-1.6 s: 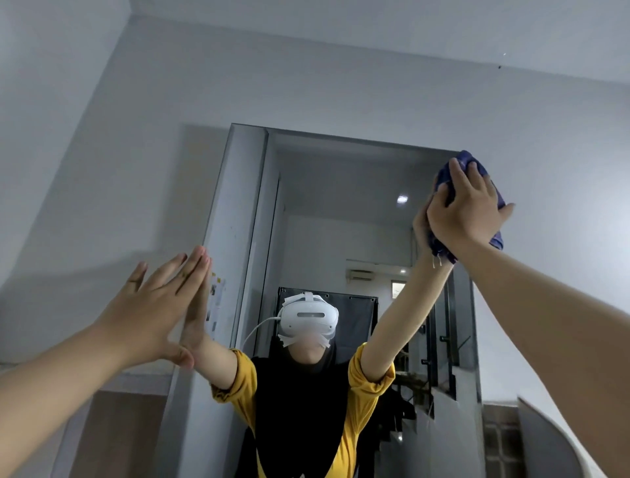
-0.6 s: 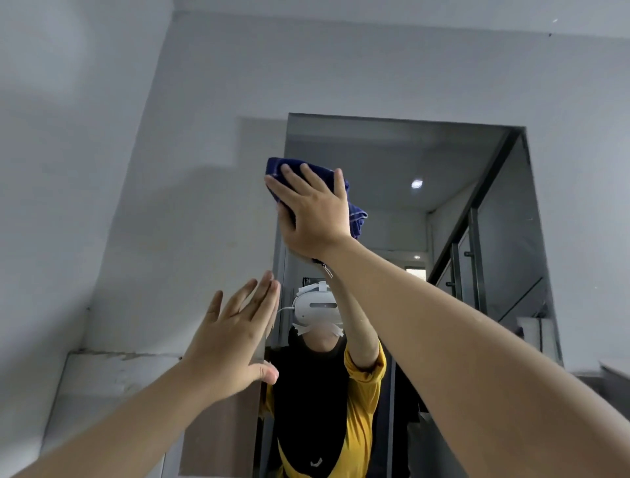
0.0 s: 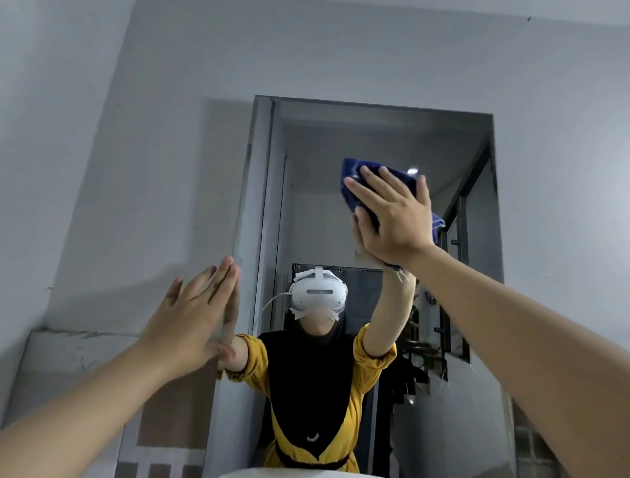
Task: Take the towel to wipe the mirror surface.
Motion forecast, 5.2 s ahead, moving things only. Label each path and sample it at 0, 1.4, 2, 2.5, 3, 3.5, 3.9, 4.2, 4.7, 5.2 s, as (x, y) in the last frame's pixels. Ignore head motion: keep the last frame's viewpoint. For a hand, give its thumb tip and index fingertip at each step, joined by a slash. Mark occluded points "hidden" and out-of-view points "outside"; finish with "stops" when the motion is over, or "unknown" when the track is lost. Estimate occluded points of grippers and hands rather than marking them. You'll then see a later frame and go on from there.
blue plaid towel: (390, 202) (277, 233) (366, 271) (490, 302) (429, 314) (270, 300) (259, 322) (321, 340) (489, 366) (415, 385)
left hand: (233, 358)/(238, 260) (233, 386)/(224, 294) (233, 399)/(223, 318) (226, 396)/(219, 326) (220, 400)/(218, 329) (215, 434)/(216, 360) (210, 435)/(214, 365) (208, 436)/(216, 367) (220, 453)/(218, 366) (218, 472)/(218, 366)
right hand: (359, 207)/(350, 181) (244, 241)/(238, 213) (337, 286)/(322, 260) (463, 294)/(474, 263) (401, 301)/(414, 271) (234, 304)/(234, 270) (231, 341)/(215, 315) (295, 360)/(279, 333) (468, 360)/(471, 329) (387, 372)/(406, 344)

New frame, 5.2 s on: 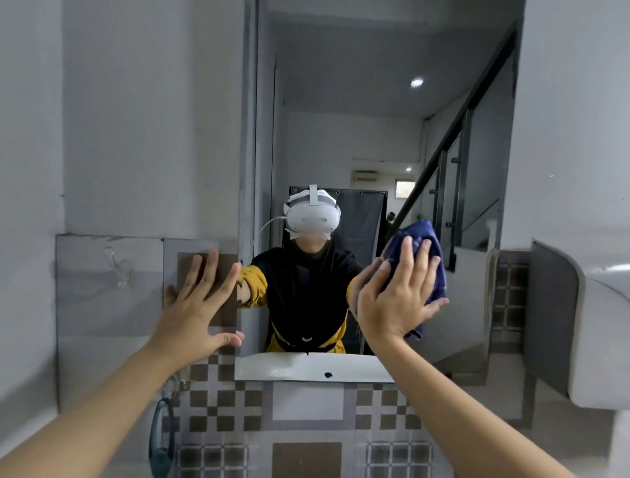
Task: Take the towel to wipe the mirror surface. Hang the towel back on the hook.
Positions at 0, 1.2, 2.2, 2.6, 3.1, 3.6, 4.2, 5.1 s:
blue plaid towel: (413, 273) (404, 284) (357, 342) (269, 335) (175, 359) (25, 416) outside (115, 301)
left hand: (247, 342)/(236, 262) (236, 364)/(234, 304) (235, 367)/(235, 304) (186, 359)/(186, 308) (142, 316)/(155, 297) (64, 326)/(74, 307) (39, 324)/(28, 311) (90, 246)/(106, 236)
right hand: (390, 263)/(408, 240) (386, 294)/(383, 270) (337, 341)/(361, 315) (248, 348)/(253, 317) (182, 354)/(188, 316) (90, 338)/(79, 332) (54, 332)/(51, 331) (111, 252)/(120, 240)

